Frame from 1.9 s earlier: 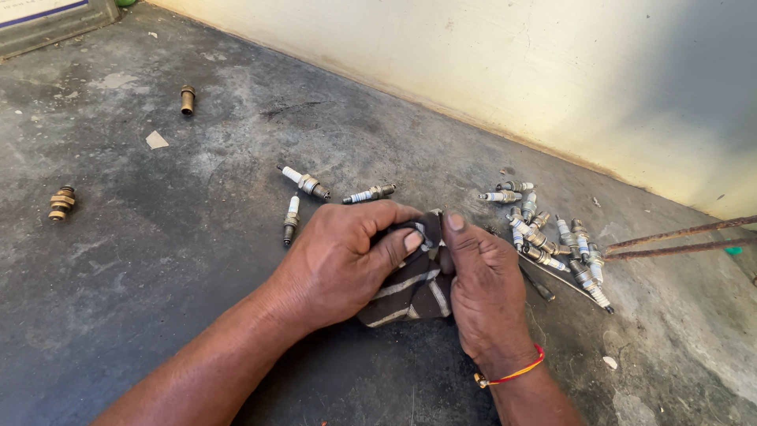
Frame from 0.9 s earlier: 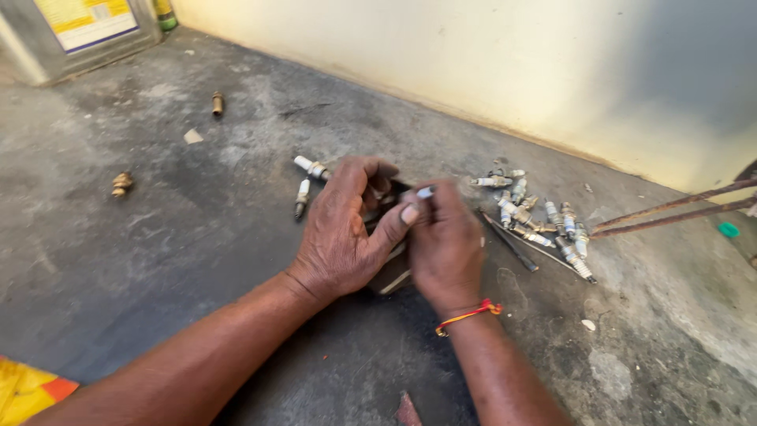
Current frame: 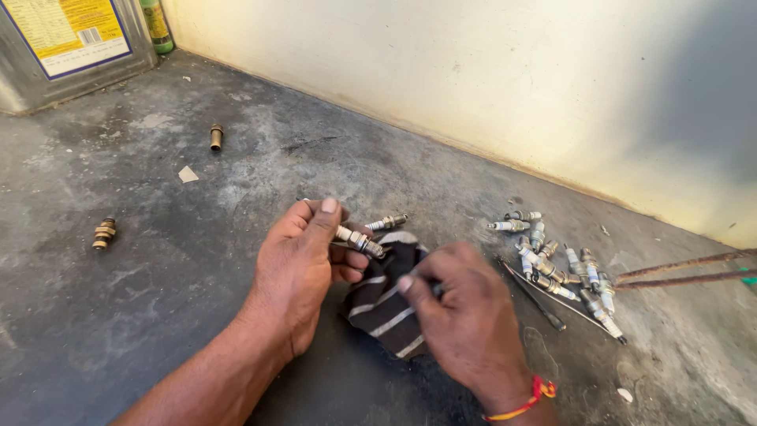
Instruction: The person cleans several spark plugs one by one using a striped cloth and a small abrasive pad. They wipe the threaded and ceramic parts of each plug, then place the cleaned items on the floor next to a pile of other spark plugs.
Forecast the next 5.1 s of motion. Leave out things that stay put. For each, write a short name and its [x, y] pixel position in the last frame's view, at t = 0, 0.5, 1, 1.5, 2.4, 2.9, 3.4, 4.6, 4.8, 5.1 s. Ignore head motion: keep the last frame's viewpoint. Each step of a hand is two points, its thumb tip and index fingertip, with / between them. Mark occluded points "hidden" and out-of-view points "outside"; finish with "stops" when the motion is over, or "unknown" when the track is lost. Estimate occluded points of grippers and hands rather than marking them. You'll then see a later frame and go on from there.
dark striped cloth: [390, 302] [505, 229] [401, 247] [412, 253] [401, 308] [381, 287] [401, 341] [551, 255] [529, 254] [550, 239]
white ceramic spark plug: [358, 241] [382, 259] [377, 270] [371, 251] [373, 256] [376, 263] [380, 271] [415, 277] [420, 276] [412, 267]
left hand: [328, 200]/[347, 218] [371, 227]/[376, 244] [382, 238]/[376, 261] [389, 246]/[391, 262] [388, 248]/[391, 276] [380, 247]/[375, 291] [403, 269]/[399, 294] [421, 283]/[439, 278] [426, 282]/[451, 272] [418, 272]/[437, 266]
right hand: [403, 282]/[423, 283] [526, 229]/[530, 236] [409, 281]/[407, 284] [397, 283]/[415, 260] [408, 272]/[418, 270] [394, 285]/[405, 281] [424, 279]/[429, 286] [563, 231]/[582, 216] [542, 232]/[547, 218] [475, 290]/[470, 279]

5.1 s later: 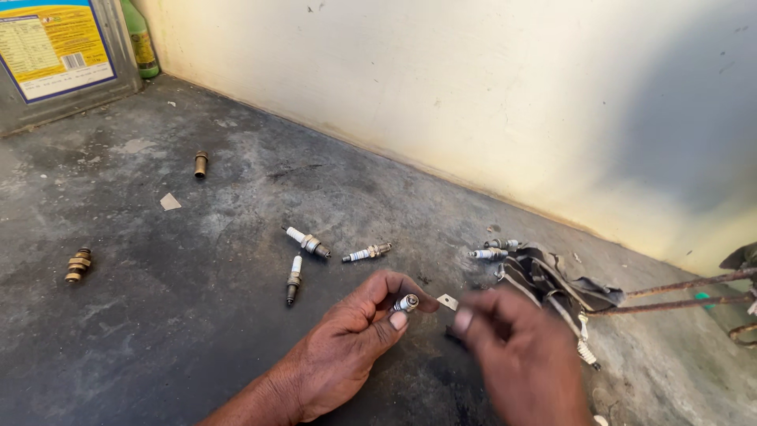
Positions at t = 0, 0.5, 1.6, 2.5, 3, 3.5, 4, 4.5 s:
dark striped cloth: [550, 288] [550, 288] [570, 222] [381, 223] stops
white ceramic spark plug: [405, 304] [400, 296] [408, 301] [420, 326] [425, 334] [417, 334] [409, 325] [408, 329]
small maroon abrasive pad: hidden hidden hidden [451, 322] [443, 342] [446, 329] [434, 330] [428, 340]
left hand: [410, 309]/[427, 302] [402, 305]/[415, 300] [406, 310]/[416, 306] [427, 344]/[436, 333] [422, 352]/[430, 333] [423, 346]/[432, 330] [422, 335]/[416, 330] [418, 339]/[412, 338]
right hand: [464, 325]/[459, 313] [481, 391]/[495, 389] [642, 191]/[652, 199] [456, 321]/[454, 301] [457, 331]/[451, 318] [457, 326]/[454, 314] [444, 333]/[448, 318] [444, 339]/[442, 319]

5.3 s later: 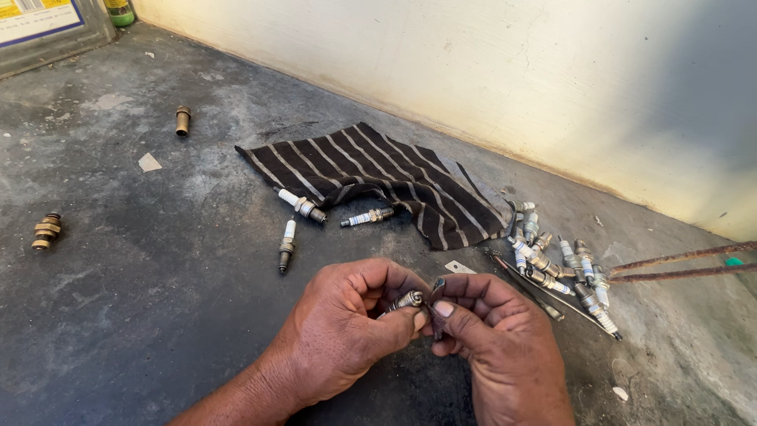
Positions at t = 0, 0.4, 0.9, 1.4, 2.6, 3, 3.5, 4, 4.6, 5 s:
white ceramic spark plug: [408, 302] [406, 295] [415, 308] [417, 303] [415, 304] [416, 303] [419, 304] stops
small maroon abrasive pad: [435, 303] [435, 306] [452, 299] [441, 296] [437, 295] [439, 294] [440, 295] [444, 285] [460, 285] [446, 291]
left hand: [418, 318]/[426, 305] [421, 312]/[422, 299] [434, 330]/[429, 307] [420, 321]/[431, 296] [421, 314]/[430, 295] [419, 316]/[427, 304] [426, 314]/[435, 297] [418, 318]/[424, 305] [430, 307]/[437, 301] [426, 315]/[431, 304]
right hand: [442, 305]/[440, 288] [447, 306]/[443, 287] [458, 298]/[453, 290] [452, 301]/[444, 290] [438, 296]/[434, 291] [441, 296]/[437, 292] [441, 297]/[436, 292] [438, 289]/[436, 290] [461, 290]/[456, 286] [446, 294]/[441, 292]

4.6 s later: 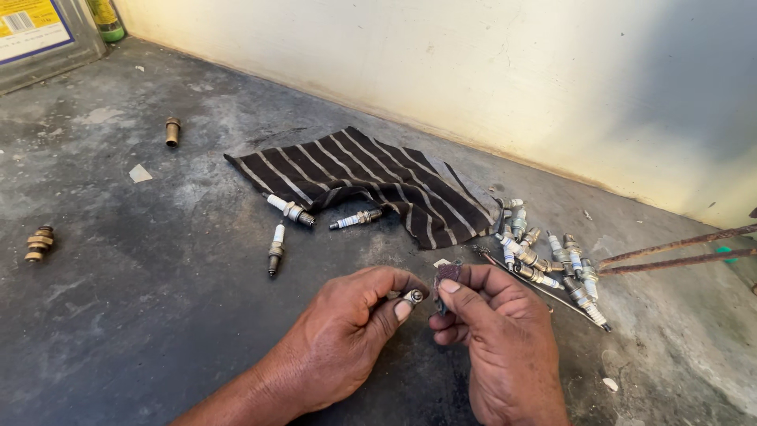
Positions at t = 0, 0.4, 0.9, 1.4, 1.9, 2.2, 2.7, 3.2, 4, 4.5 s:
small maroon abrasive pad: [446, 280] [433, 286] [435, 281] [428, 289] [429, 286] [435, 282] [428, 289] [427, 284] [426, 288] [431, 282]
right hand: [447, 285]/[443, 281] [433, 290]/[428, 288] [431, 288]/[427, 285] [430, 293]/[425, 289] [428, 290]/[426, 285] [430, 291]/[427, 286] [430, 291]/[426, 289] [426, 289]/[421, 288] [428, 291]/[423, 293] [428, 287]/[423, 285]

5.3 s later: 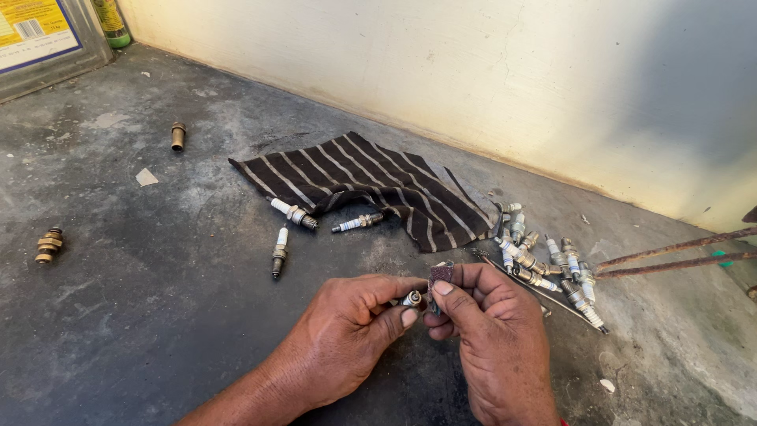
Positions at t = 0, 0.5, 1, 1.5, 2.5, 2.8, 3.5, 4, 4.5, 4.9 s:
white ceramic spark plug: [409, 299] [412, 304] [414, 305] [409, 301] [412, 304] [408, 308] [403, 295] [405, 281] [406, 288] [409, 299]
small maroon abrasive pad: [440, 279] [433, 288] [435, 284] [429, 287] [432, 293] [447, 283] [457, 282] [425, 297] [428, 298] [468, 278]
left hand: [416, 313]/[433, 290] [420, 317]/[426, 307] [416, 318]/[423, 300] [414, 314]/[420, 299] [416, 318]/[422, 304] [413, 319]/[417, 298] [405, 307]/[409, 288] [406, 296]/[409, 279] [406, 300]/[410, 288] [417, 311]/[417, 289]
right hand: [440, 284]/[434, 281] [434, 289]/[427, 289] [431, 289]/[425, 291] [432, 290]/[427, 290] [426, 302]/[428, 305] [452, 280]/[452, 276] [465, 284]/[468, 281] [418, 303]/[422, 302] [416, 298]/[423, 296] [472, 283]/[463, 280]

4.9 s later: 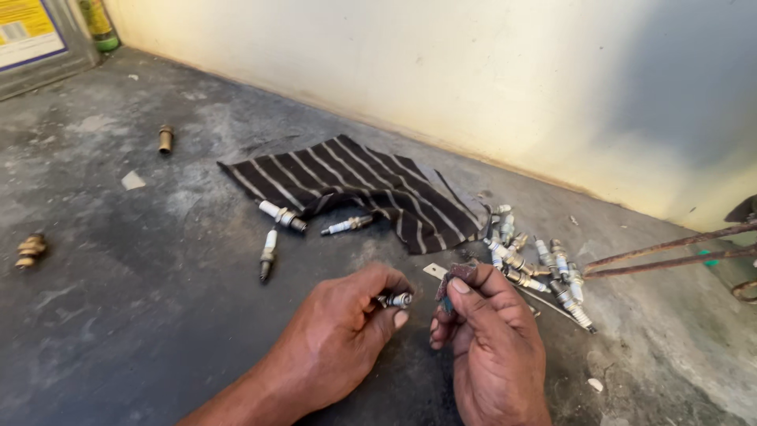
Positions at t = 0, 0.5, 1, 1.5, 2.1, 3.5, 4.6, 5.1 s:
white ceramic spark plug: [397, 301] [400, 302] [398, 303] [406, 319] [406, 305] [398, 305] [390, 297] [414, 317]
small maroon abrasive pad: [457, 279] [426, 291] [437, 286] [419, 290] [421, 284] [408, 281] [417, 281] [409, 283]
left hand: [405, 313]/[406, 291] [408, 316]/[409, 304] [403, 314]/[404, 302] [415, 331]/[407, 317] [408, 317]/[408, 305] [397, 281]/[385, 311] [380, 266]/[386, 306] [409, 299]/[391, 316]
right hand: [461, 284]/[452, 281] [429, 291]/[419, 293] [443, 283]/[429, 285] [418, 292]/[413, 293] [420, 286]/[411, 286] [418, 277]/[406, 287] [433, 279]/[420, 277] [424, 279]/[418, 282]

